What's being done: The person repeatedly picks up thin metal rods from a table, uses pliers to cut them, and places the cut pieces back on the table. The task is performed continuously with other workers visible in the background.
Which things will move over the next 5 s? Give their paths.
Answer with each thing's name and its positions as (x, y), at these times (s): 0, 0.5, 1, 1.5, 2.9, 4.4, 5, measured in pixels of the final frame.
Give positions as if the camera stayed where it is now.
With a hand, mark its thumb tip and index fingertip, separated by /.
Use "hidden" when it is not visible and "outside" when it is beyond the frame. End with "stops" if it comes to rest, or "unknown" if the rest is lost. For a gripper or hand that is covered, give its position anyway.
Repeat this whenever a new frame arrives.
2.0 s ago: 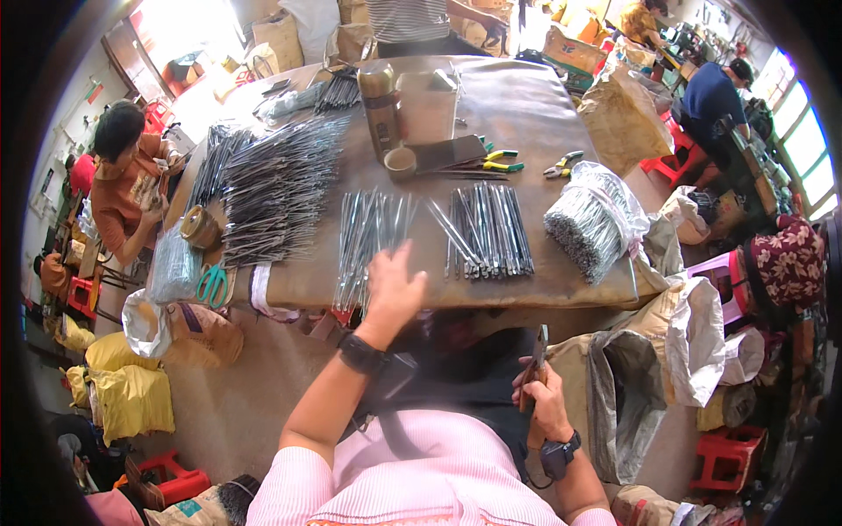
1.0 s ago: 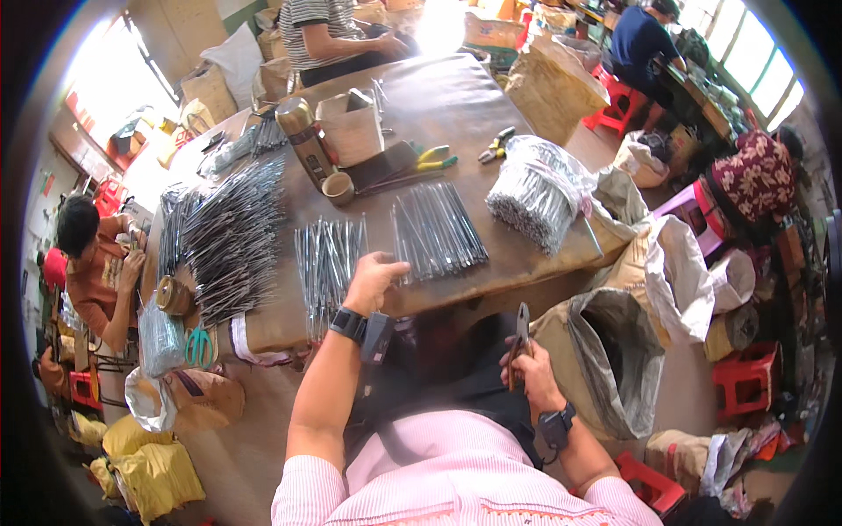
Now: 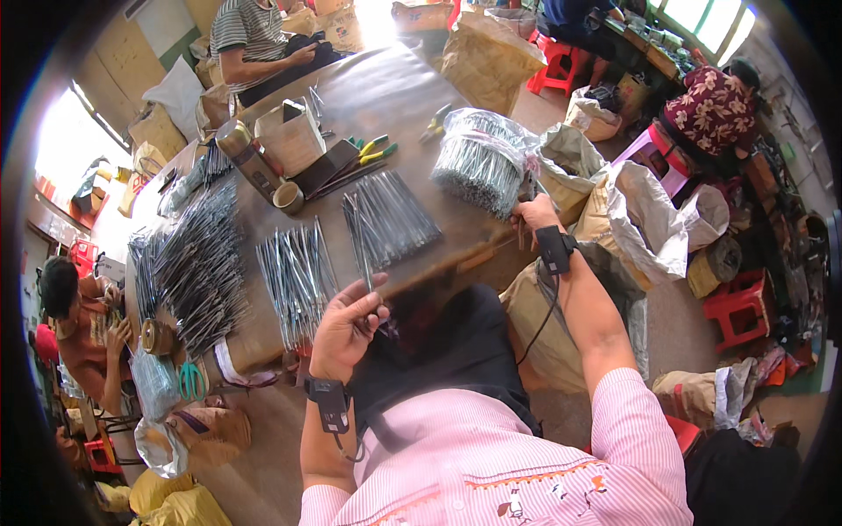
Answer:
orange-handled pliers: (530, 210) (543, 217) (538, 223) (522, 260) (492, 286) (496, 308) (475, 326)
hinged metal rib: (364, 263) (333, 299) (379, 302) (405, 294) (427, 289) (490, 347) (488, 342)
thin metal rod: hidden (525, 206) (527, 216) (510, 257) (459, 311) (467, 300) (460, 294)
left hand: (373, 293)/(381, 276) (341, 340)/(341, 320) (379, 339)/(384, 322) (415, 340)/(414, 325) (445, 355)/(447, 338) (444, 330)/(449, 320) (433, 330)/(439, 317)
right hand: (515, 209)/(517, 207) (528, 219)/(529, 217) (530, 209)/(527, 214) (506, 268)/(506, 260) (468, 295)/(467, 281) (504, 333)/(475, 325) (488, 344)/(478, 329)

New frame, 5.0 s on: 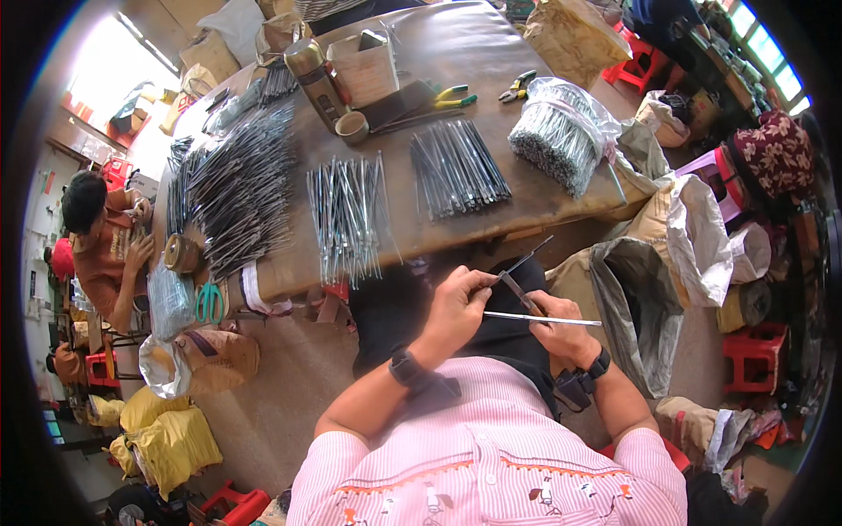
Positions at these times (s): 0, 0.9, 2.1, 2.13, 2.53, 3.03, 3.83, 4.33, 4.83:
orange-handled pliers: (525, 299) (525, 287) (599, 194) (599, 190) (598, 188) (604, 198) (602, 208) (595, 211) (594, 211)
hinged metal rib: hidden hidden (423, 215) (427, 214) (437, 219) (411, 240) (419, 242) (458, 245) (472, 254)
left hand: (485, 292)/(494, 280) (403, 230)/(388, 205) (418, 252)/(416, 242) (420, 252)/(418, 243) (428, 256)/(430, 246) (406, 279)/(408, 270) (413, 294)/(414, 279) (446, 303)/(449, 286) (455, 309)/(458, 295)
right hand: (534, 320)/(527, 302) (527, 320)/(512, 296) (584, 193)/(591, 188) (583, 191)/(591, 187) (580, 189)/(587, 184) (585, 201)/(593, 195) (599, 191)/(599, 192) (594, 188)/(591, 190) (590, 191)/(586, 196)

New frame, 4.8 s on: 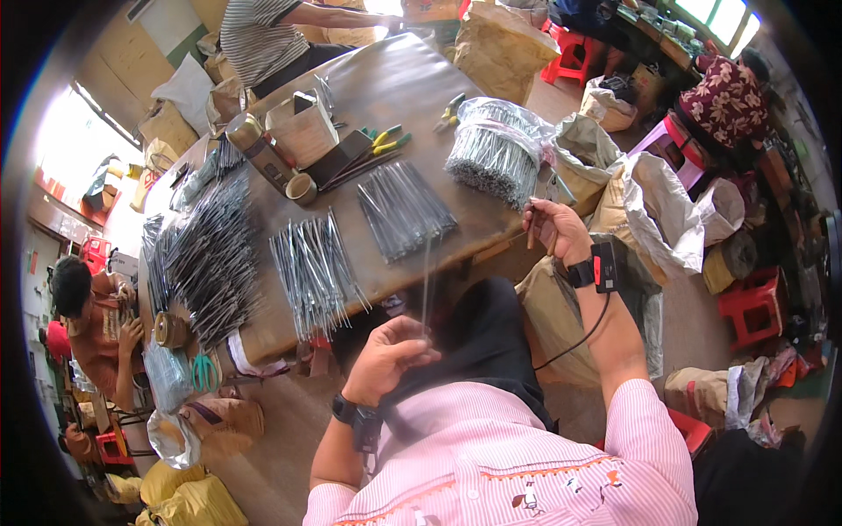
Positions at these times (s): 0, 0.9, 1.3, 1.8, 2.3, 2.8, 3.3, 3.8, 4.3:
orange-handled pliers: (542, 218) (485, 288) (477, 303) (503, 279) (483, 290) (494, 292) (489, 318) (480, 323) (480, 310)
hinged metal rib: (426, 289) (416, 290) (411, 293) (417, 297) (441, 289) (456, 315) (498, 354) (494, 341) (468, 282)
thin metal rod: (531, 205) (480, 281) (485, 281) (466, 306) (467, 292) (469, 296) (474, 291) (469, 287) (461, 279)
left hand: (420, 343)/(420, 330) (444, 338)/(439, 325) (445, 336)/(441, 326) (443, 347)/(443, 330) (445, 335)/(453, 333) (451, 327)/(449, 322) (444, 329)/(450, 314) (440, 325)/(444, 314) (430, 327)/(427, 312)
right hand: (534, 200)/(531, 205) (460, 307)/(465, 290) (450, 322)/(454, 315) (477, 288)/(477, 275) (462, 303)/(463, 290) (478, 299)/(471, 300) (490, 355)/(469, 329) (494, 341)/(485, 326) (488, 330)/(485, 320)

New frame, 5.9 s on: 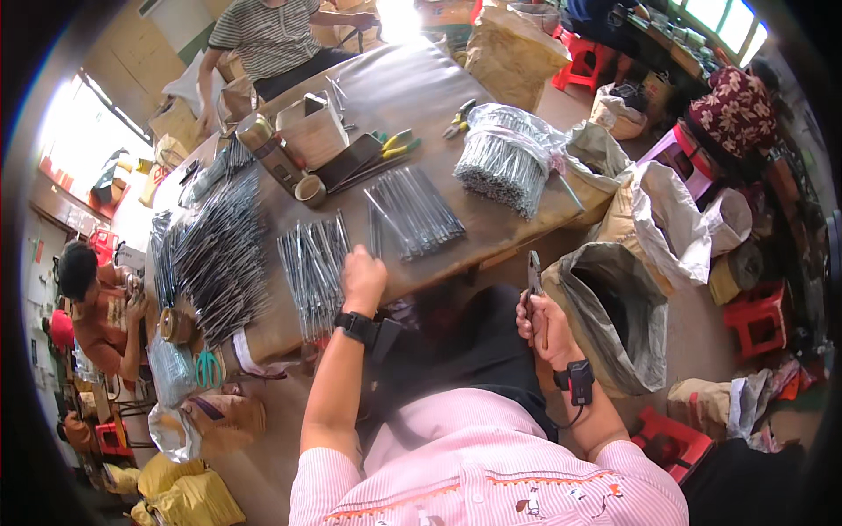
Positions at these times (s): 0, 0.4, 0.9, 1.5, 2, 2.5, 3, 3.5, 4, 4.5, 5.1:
orange-handled pliers: (534, 288) (547, 252) (549, 200) (564, 223) (556, 214) (513, 269) (506, 284) (525, 278) (505, 286) (498, 290) (508, 302)
hinged metal rib: (372, 234) (368, 234) (373, 240) (354, 270) (381, 268) (435, 289) (419, 290) (429, 295) (460, 280) (466, 320) (490, 326)
thin metal rod: hidden hidden hidden (545, 211) (550, 203) (494, 278) (497, 281) (474, 306) (476, 314) (483, 296) (471, 294)
left hand: (376, 260)/(362, 255) (375, 264)/(364, 259) (383, 270)/(369, 263) (356, 306)/(354, 300) (384, 318)/(383, 307) (449, 334)/(446, 325) (451, 334)/(446, 325) (451, 343)/(447, 328) (467, 356)/(469, 331) (461, 324)/(461, 324) (454, 328)/(458, 315)
right hand: (534, 298)/(527, 300) (551, 251)/(539, 243) (532, 204)/(540, 196) (551, 218)/(550, 220) (554, 198)/(549, 201) (492, 279)/(496, 268) (472, 303)/(480, 294) (496, 280)/(497, 267) (481, 299)/(482, 287) (472, 302)/(477, 293) (520, 301)/(491, 306)

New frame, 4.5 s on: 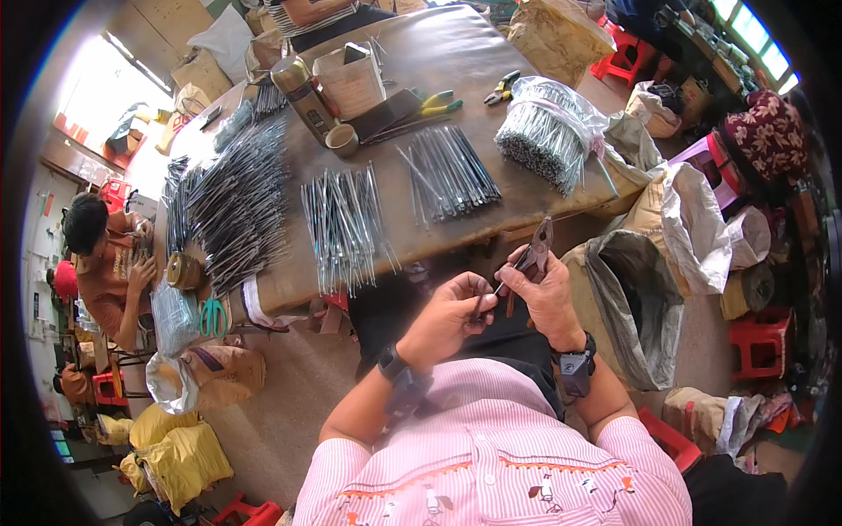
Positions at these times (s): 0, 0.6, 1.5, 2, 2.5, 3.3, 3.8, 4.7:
orange-handled pliers: (533, 260) (539, 274) (512, 296) (517, 290) (507, 279) (501, 295) (585, 234) (593, 206)
hinged metal rib: (497, 287) (520, 296) (531, 309) (513, 258) (360, 204) hidden hidden hidden
thin metal rod: (517, 264) (505, 260) (509, 257) (503, 254) (360, 204) hidden hidden hidden
hinged metal rib: hidden hidden hidden hidden (380, 211) (396, 184) (404, 208) (387, 233)
left hand: (491, 290)/(491, 290) (483, 293)/(488, 280) (476, 292)/(481, 282) (472, 299)/(462, 275) (365, 239)/(372, 246) (420, 215)/(407, 205) (403, 250)/(405, 242) (383, 283)/(386, 274)
right hand: (506, 269)/(511, 260) (552, 275)/(522, 276) (520, 315)/(517, 300) (518, 308)/(515, 295) (508, 305)/(498, 292) (505, 322)/(493, 316) (589, 230)/(574, 232) (582, 194)/(579, 201)

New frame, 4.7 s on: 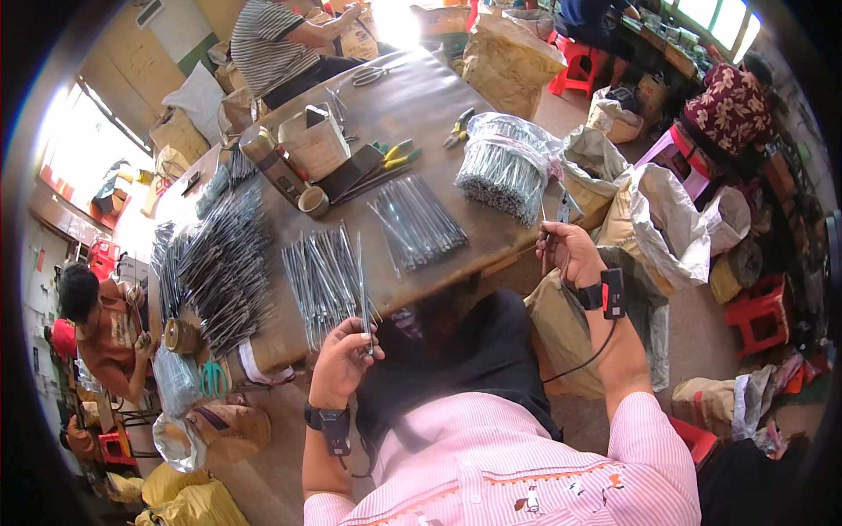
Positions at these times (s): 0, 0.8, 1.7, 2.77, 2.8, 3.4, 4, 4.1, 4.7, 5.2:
orange-handled pliers: (558, 230) (533, 249) (514, 290) (499, 300) (499, 300) (493, 302) (509, 313) (508, 313) (481, 332) (480, 333)
hinged metal rib: (363, 289) (430, 296) (423, 304) (439, 301) (439, 301) (434, 332) (458, 338) (485, 343) (498, 358) (496, 349)
thin metal rod: (543, 217) (521, 247) (499, 293) (476, 320) (476, 320) (473, 328) (464, 297) stops
left hand: (366, 336)/(367, 327) (432, 344)/(435, 335) (459, 346)/(453, 334) (462, 363)/(465, 344) (462, 364)/(465, 344) (433, 318)/(453, 344) (445, 334)/(449, 326) (450, 336)/(453, 326) (443, 338)/(446, 326) (441, 335)/(444, 325)
right hand: (546, 221)/(544, 228) (522, 234)/(517, 238) (482, 303)/(488, 301) (479, 311)/(480, 297) (478, 312)/(478, 299) (470, 320)/(472, 315) (513, 301)/(493, 306) (516, 311)/(490, 316) (497, 364)/(473, 322) (492, 351)/(486, 337)

